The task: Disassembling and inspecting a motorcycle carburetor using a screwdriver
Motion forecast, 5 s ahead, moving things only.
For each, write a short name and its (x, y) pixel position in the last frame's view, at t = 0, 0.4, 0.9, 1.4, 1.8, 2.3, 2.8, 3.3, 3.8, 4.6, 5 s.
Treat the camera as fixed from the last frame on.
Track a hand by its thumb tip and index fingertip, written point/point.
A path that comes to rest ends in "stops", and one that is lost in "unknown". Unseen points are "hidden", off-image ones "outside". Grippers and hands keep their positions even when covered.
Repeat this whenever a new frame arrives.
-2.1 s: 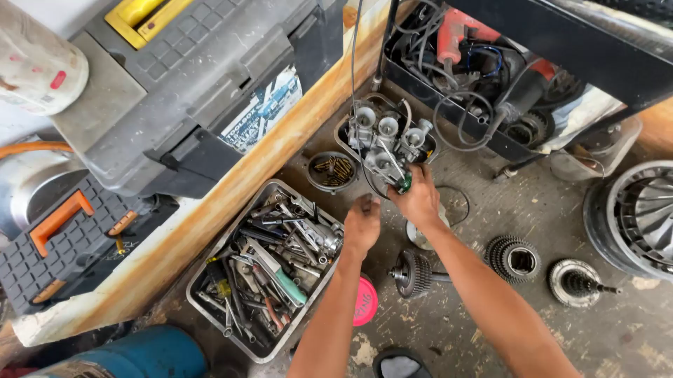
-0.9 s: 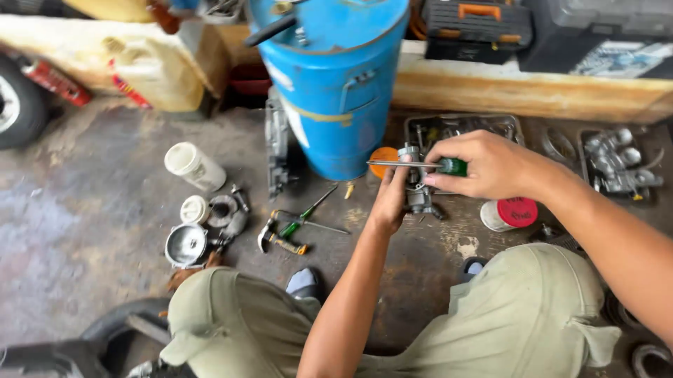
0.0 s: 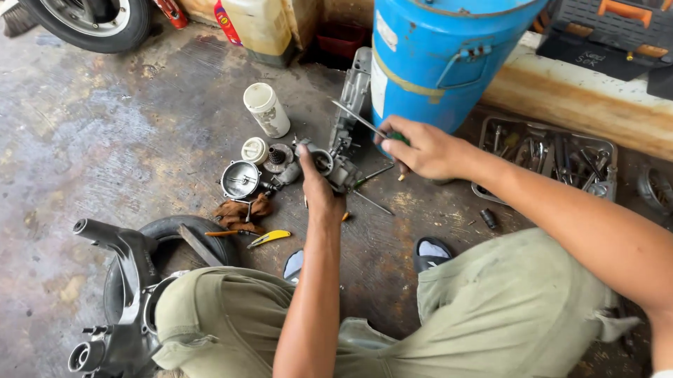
grey metal carburetor: (328, 166) (337, 166) (326, 135) (333, 149) (329, 146) (319, 135) (329, 133) (333, 134) (329, 128) (323, 126) (324, 128)
long green-handled screwdriver: (388, 136) (395, 172) (387, 176) (385, 190) (388, 188) (388, 163) (391, 166) (395, 170) (389, 169) (389, 160) (393, 161)
left hand: (300, 147)/(323, 153) (305, 153)/(327, 157) (296, 116)/(317, 124) (309, 136)/(331, 141) (304, 136)/(329, 136) (296, 108)/(290, 134) (312, 115)/(310, 123) (319, 118)/(313, 126) (316, 113)/(303, 110) (308, 114)/(291, 121) (311, 112)/(293, 126)
right hand: (387, 144)/(380, 144) (398, 182)/(391, 167) (394, 185)/(374, 162) (390, 202)/(373, 181) (391, 193)/(374, 178) (391, 167)/(382, 162) (393, 167)/(386, 179) (395, 170)/(390, 167) (391, 171)/(385, 178) (388, 165)/(383, 159) (394, 167)/(394, 164)

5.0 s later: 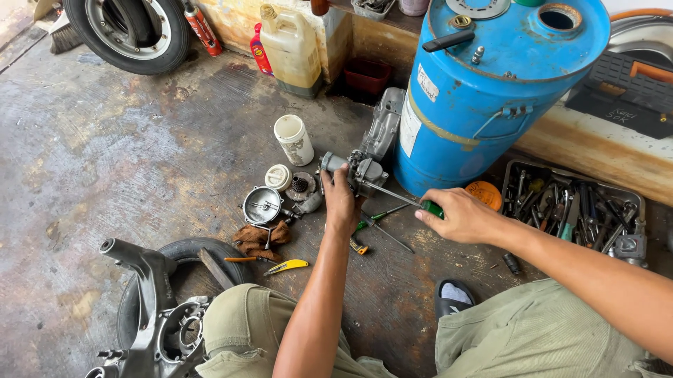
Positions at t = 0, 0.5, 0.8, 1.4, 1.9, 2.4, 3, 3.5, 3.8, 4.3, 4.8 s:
grey metal carburetor: (355, 168) (356, 171) (355, 171) (357, 172) (361, 184) (367, 179) (370, 180) (373, 181) (373, 180) (375, 181) (380, 183)
long green-handled screwdriver: (424, 207) (423, 205) (422, 207) (424, 207) (434, 208) (441, 211) (445, 212) (446, 216) (441, 218) (441, 223) (450, 216)
left hand: (346, 154)/(324, 162) (345, 157)/(323, 168) (346, 159)/(324, 170) (349, 157)/(326, 168) (341, 174)/(343, 171) (352, 172)/(343, 162) (355, 172)/(351, 159) (357, 170)/(352, 159) (359, 170)/(355, 157) (362, 168)/(349, 164) (366, 170)/(352, 168)
right hand: (425, 214)/(425, 209) (425, 216)/(426, 207) (422, 219)/(424, 201) (425, 217)/(423, 212) (426, 209)/(428, 216) (433, 211)/(430, 218) (434, 212)/(431, 219) (434, 216)/(435, 219) (436, 215)/(436, 223) (433, 219)/(434, 226) (434, 210)/(437, 221)

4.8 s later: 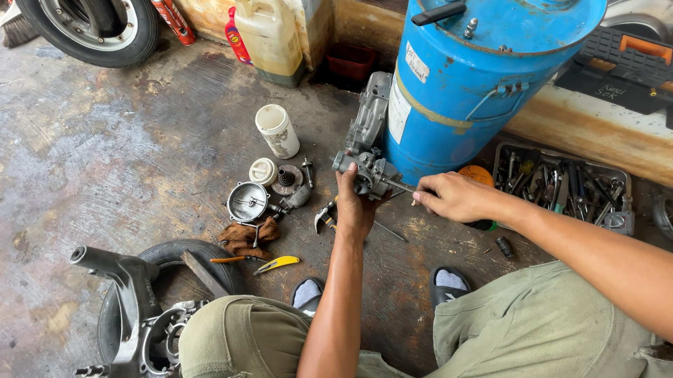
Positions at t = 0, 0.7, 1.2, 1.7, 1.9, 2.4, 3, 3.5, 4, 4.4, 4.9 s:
grey metal carburetor: (367, 172) (373, 178) (375, 178) (388, 182) (387, 182) (386, 182) (387, 181) (386, 181) (385, 181) (384, 180) (378, 174)
long green-handled screwdriver: (440, 203) (447, 211) (454, 192) (445, 187) (445, 186) (444, 185) (444, 185) (444, 185) (445, 185) (448, 185) (454, 178)
left hand: (351, 159)/(338, 158) (355, 165)/(351, 159) (356, 163)/(365, 162) (373, 165)/(367, 165) (372, 165)/(368, 162) (370, 162)/(362, 171) (370, 162)/(360, 171) (371, 163)/(369, 164) (371, 161)/(367, 161) (370, 163)/(365, 162) (351, 157)/(354, 162)
right hand: (423, 197)/(427, 208) (419, 197)/(416, 206) (411, 181)/(407, 176) (407, 181)/(409, 182) (408, 180)/(408, 180) (410, 182)/(413, 183) (409, 184)/(415, 182) (409, 182)/(416, 182) (408, 183)/(414, 181) (410, 184)/(412, 180) (429, 149)/(423, 156)

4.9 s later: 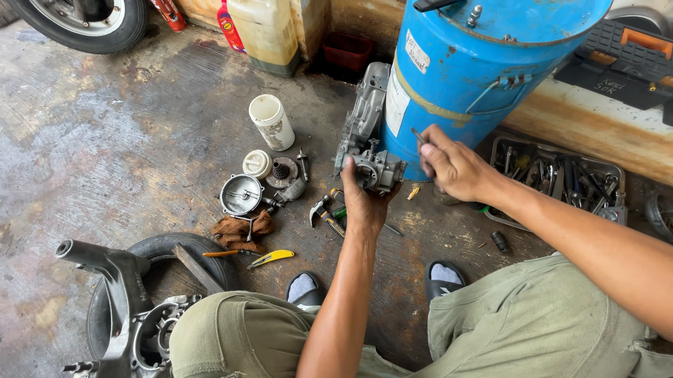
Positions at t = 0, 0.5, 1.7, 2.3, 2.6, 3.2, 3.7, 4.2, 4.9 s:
long green-handled screwdriver: (452, 174) (453, 181) (448, 188) (449, 190) (449, 187) (448, 182) (445, 181) (444, 181) (497, 182)
left hand: (348, 153)/(351, 158) (345, 157)/(349, 150) (349, 155)/(338, 165) (350, 160)/(346, 156) (347, 161)/(350, 157) (360, 157)/(355, 157) (362, 156)/(348, 167) (364, 154)/(348, 168) (372, 153)/(355, 169)
right hand: (428, 145)/(421, 152) (419, 176)/(408, 181) (424, 181)/(423, 190) (423, 182)/(423, 188) (422, 183)/(419, 186) (407, 177)/(406, 173) (407, 178)/(410, 174) (407, 179)/(411, 175) (465, 187)/(469, 182)

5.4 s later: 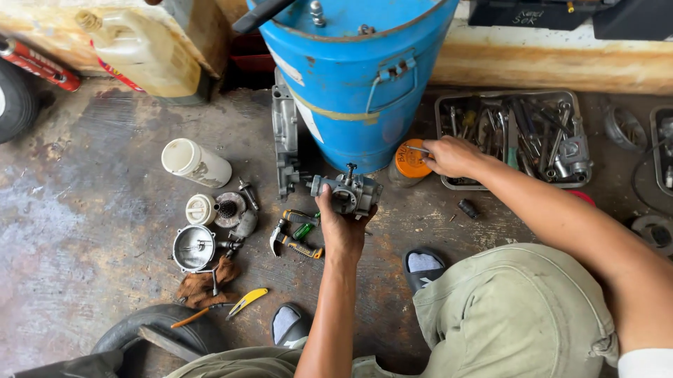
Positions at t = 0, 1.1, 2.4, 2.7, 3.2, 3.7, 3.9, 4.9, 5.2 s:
grey metal carburetor: (346, 193) (341, 187) (311, 185) (316, 184) (319, 184) (311, 188) (301, 190) stops
long green-handled screwdriver: (452, 158) (456, 153) (380, 187) (370, 178) (357, 181) (361, 183) (370, 205) (375, 216) (373, 215)
left hand: (323, 180)/(327, 182) (318, 182)/(330, 180) (271, 180)/(312, 167) (274, 178)/(320, 171) (265, 181)/(317, 173) (270, 181)/(286, 176) (263, 183)/(279, 182) stops
right hand: (428, 159)/(428, 158) (435, 145)/(428, 148) (379, 205)/(350, 171) (362, 192)/(342, 164) (341, 203)/(335, 163) (358, 204)/(345, 175) (375, 219)/(348, 194) (382, 229)/(364, 215) (379, 229)/(363, 215)

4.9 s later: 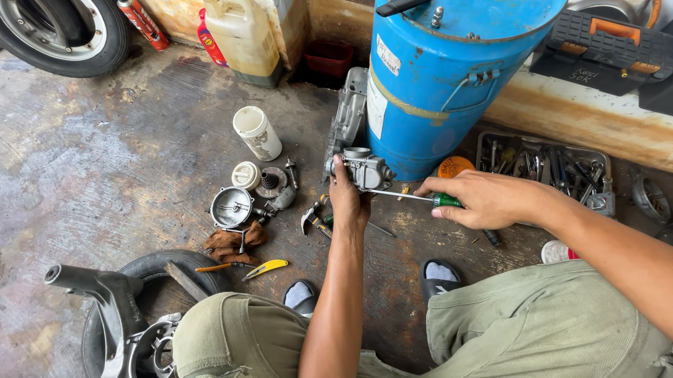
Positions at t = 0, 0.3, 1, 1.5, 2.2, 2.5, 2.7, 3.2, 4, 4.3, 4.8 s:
long green-handled screwdriver: (435, 200) (434, 199) (431, 204) (431, 209) (431, 193) (437, 190) (438, 188) (432, 193) (434, 182) (440, 186) (432, 187)
left hand: (334, 153)/(341, 160) (333, 153)/(340, 161) (332, 153)/(336, 158) (337, 149)/(335, 155) (329, 160)/(339, 160) (334, 162)/(333, 164) (337, 163)/(335, 166) (338, 160)/(334, 161) (335, 164)/(334, 169) stops
right hand: (441, 211)/(423, 199) (438, 210)/(422, 199) (431, 205)/(413, 202) (427, 210)/(408, 202) (431, 197)/(424, 187) (432, 194)/(429, 189) (433, 187)/(433, 192) (434, 190)/(428, 199) (432, 187)/(426, 182) (439, 190)/(435, 174) (457, 199)/(442, 167)

